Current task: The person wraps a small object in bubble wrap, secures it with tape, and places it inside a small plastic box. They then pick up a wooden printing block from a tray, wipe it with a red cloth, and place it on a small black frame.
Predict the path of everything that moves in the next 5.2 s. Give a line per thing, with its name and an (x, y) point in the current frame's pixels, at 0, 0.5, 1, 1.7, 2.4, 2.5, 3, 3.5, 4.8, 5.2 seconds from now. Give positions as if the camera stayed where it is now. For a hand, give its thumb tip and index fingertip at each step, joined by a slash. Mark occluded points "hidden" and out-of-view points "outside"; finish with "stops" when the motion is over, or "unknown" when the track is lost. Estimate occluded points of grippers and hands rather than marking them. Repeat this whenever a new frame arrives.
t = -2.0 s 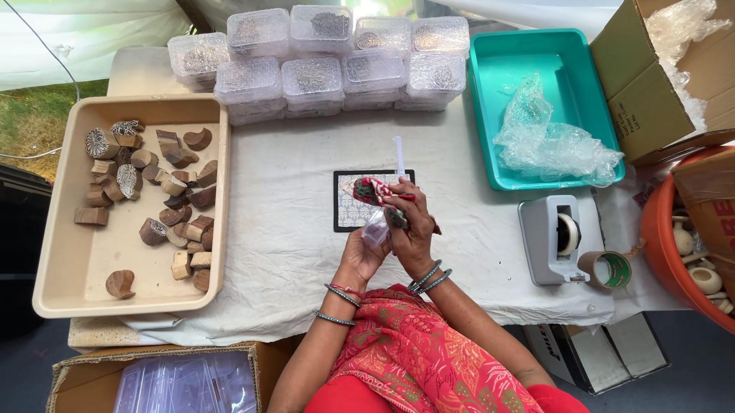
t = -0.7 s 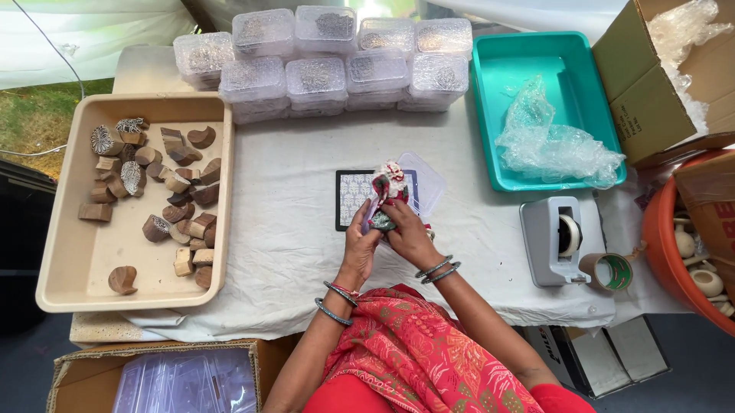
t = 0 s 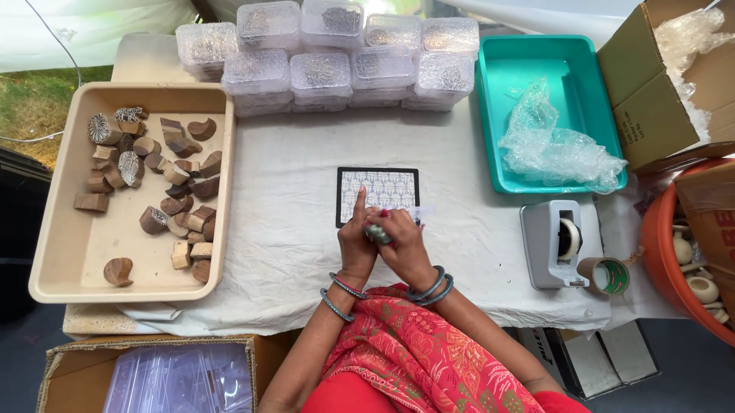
clear hinged plastic box: (390, 216) (375, 205) (389, 245) (386, 232) (379, 231) (383, 231) (385, 241) (389, 239) (369, 201) (375, 191)
red patterned cloth: (380, 228) (466, 199) (409, 215) (402, 183) (395, 197) (407, 199) (392, 209) (408, 211) (394, 219) (401, 217)
left hand: (379, 217)/(359, 186) (342, 212)/(331, 191) (375, 222)/(382, 209) (387, 231)/(374, 193) (376, 230)/(366, 194) (381, 231)/(374, 195) (387, 237)/(385, 210) (389, 238)/(384, 202) (357, 201)/(363, 186) (367, 199)/(371, 178)
right hand: (381, 236)/(370, 219) (490, 188)/(491, 180) (395, 218)/(393, 201) (408, 210)/(401, 186) (406, 220)/(397, 206) (414, 211)/(406, 194) (394, 219)/(386, 198) (406, 210)/(410, 195) (387, 253)/(365, 237) (388, 235)/(394, 227)

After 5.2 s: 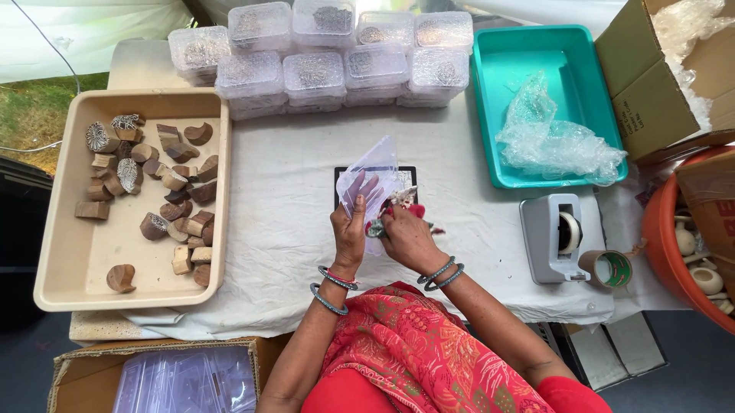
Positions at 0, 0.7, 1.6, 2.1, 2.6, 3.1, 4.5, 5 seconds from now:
clear hinged plastic box: (367, 188) (362, 201) (335, 181) (378, 209) (397, 240) (394, 215) (376, 196) (362, 197)
red patterned cloth: (396, 212) (374, 228) (382, 258) (417, 202) (393, 234) (417, 188) (371, 207) (399, 219)
left hand: (360, 197)/(364, 175) (354, 184)/(360, 173) (312, 183)/(313, 166) (346, 190)/(359, 189) (380, 201)/(367, 164) (371, 197)/(377, 196) (366, 221)/(371, 206) (331, 203)/(343, 184)
right hand: (385, 231)/(390, 223) (380, 252)/(366, 238) (393, 255)/(381, 244) (431, 198)/(416, 187) (392, 228)/(375, 223) (408, 206)/(410, 194) (377, 216)/(364, 200) (402, 229)/(401, 225)

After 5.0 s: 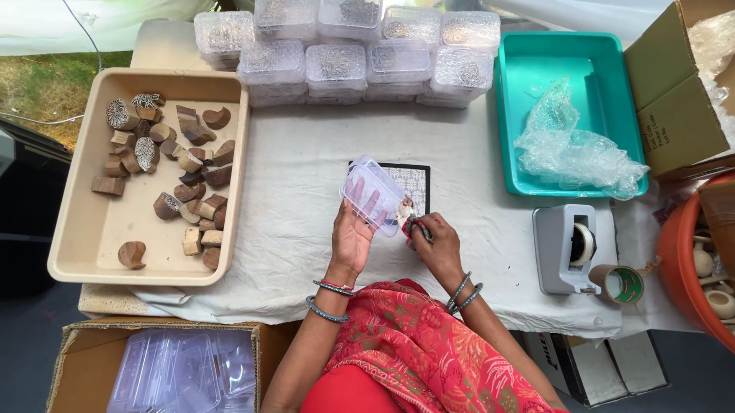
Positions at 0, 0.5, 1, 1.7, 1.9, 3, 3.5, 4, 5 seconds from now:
clear hinged plastic box: (374, 196) (378, 192) (380, 218) (384, 226) (375, 225) (373, 226) (385, 217) (393, 216) (385, 193)
red patterned cloth: (410, 220) (386, 228) (403, 187) (392, 212) (388, 195) (427, 214) (489, 208) stops
left hand: (344, 200)/(356, 182) (340, 202)/(358, 185) (343, 205)/(366, 192) (346, 208)/(362, 203) (369, 208)/(350, 203) (348, 209)/(342, 207) (358, 210)/(357, 201) (367, 218)/(362, 204) (373, 233)/(363, 206)
right hand: (413, 231)/(412, 227) (383, 243)/(383, 231) (408, 199)/(406, 186) (412, 206)/(395, 202) (403, 207)/(387, 199) (446, 189)/(441, 201) (395, 252)/(406, 202) (417, 229)/(410, 206) (397, 211)/(406, 185)

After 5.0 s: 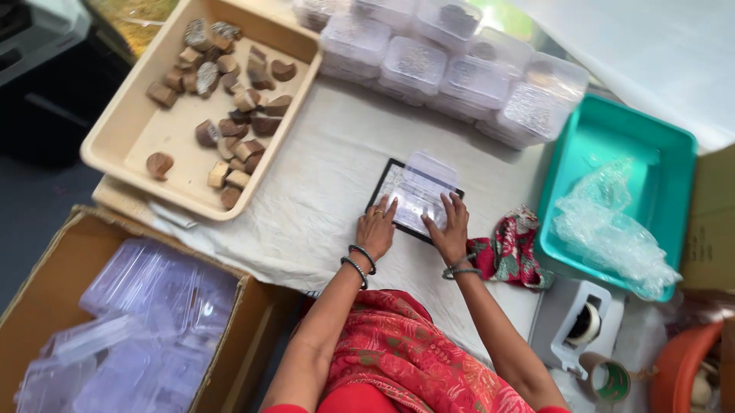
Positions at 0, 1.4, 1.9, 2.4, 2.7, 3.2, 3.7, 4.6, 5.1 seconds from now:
red patterned cloth: (510, 254) (510, 254) (510, 254) (510, 254) (505, 249) (505, 250) (359, 186) (376, 177) (358, 201)
carved wooden printing block: (218, 174) (225, 175) (206, 157) (205, 155) (244, 154) (349, 177) hidden hidden (348, 168)
left hand: (393, 227)/(395, 199) (225, 170)/(199, 165) (202, 164)/(196, 160) (214, 162)/(192, 159) (217, 150)/(248, 146) (330, 168)/(353, 160) (350, 172)/(379, 170) (359, 157)/(375, 168) (332, 148)/(358, 160)
right hand: (425, 216)/(444, 196) (425, 246)/(443, 231) (429, 256)/(442, 242) (432, 257)/(439, 243) (466, 254)/(485, 245) (512, 256)/(524, 259) (354, 195)/(366, 176) (377, 159)/(380, 156) (358, 185)/(362, 183)

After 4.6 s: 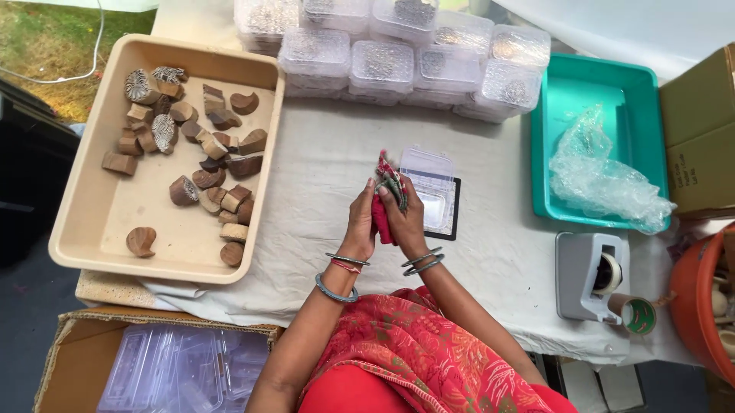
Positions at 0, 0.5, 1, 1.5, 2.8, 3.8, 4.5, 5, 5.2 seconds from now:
red patterned cloth: (387, 201) (374, 228) (372, 217) (380, 204) (367, 244) (523, 218) stops
carved wooden printing block: hidden (353, 196) (361, 196) (363, 183) (358, 200) (407, 215) (414, 227) (409, 212) (410, 220)
left hand: (363, 184)/(380, 189) (333, 183)/(361, 186) (347, 185)/(358, 187) (358, 195)/(355, 193) (354, 203)/(349, 196) (395, 218)/(394, 209) (402, 216)/(404, 210) (409, 220)/(407, 202) (409, 224)/(411, 212)
right hand: (388, 186)/(388, 180) (371, 214)/(374, 210) (369, 203)/(380, 196) (379, 193)/(387, 179) (368, 245)/(372, 229) (406, 243)/(424, 190) (427, 243)/(424, 198) (409, 237)/(430, 206) (426, 234)/(436, 191)

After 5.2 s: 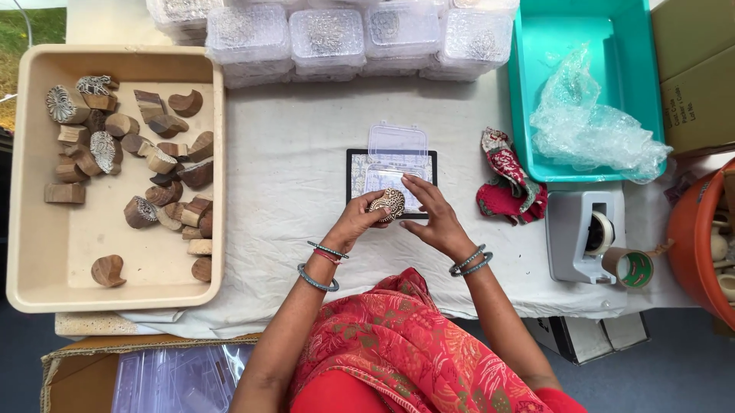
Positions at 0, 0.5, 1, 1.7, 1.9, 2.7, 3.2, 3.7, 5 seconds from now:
clear hinged plastic box: (396, 166) (392, 179) (393, 174) (394, 174) (394, 174) (398, 172) (398, 181) (397, 189) (396, 191)
carved wooden printing block: (388, 204) (404, 194) (396, 187) stops
left hand: (388, 209)/(390, 192) (374, 205)/(362, 180) (377, 216)/(369, 187) (378, 214)/(370, 192) (379, 214)/(370, 192) (379, 214)/(370, 193) (377, 214)/(369, 191) (376, 213)/(350, 174) (378, 216)/(370, 189)
right hand: (405, 220)/(409, 175) (409, 208)/(411, 176) (401, 203)/(404, 173) (395, 202)/(410, 179) (398, 201)/(412, 176) (439, 150)/(435, 147) (444, 152)/(439, 159) (434, 183)/(435, 172) (408, 220)/(425, 170)

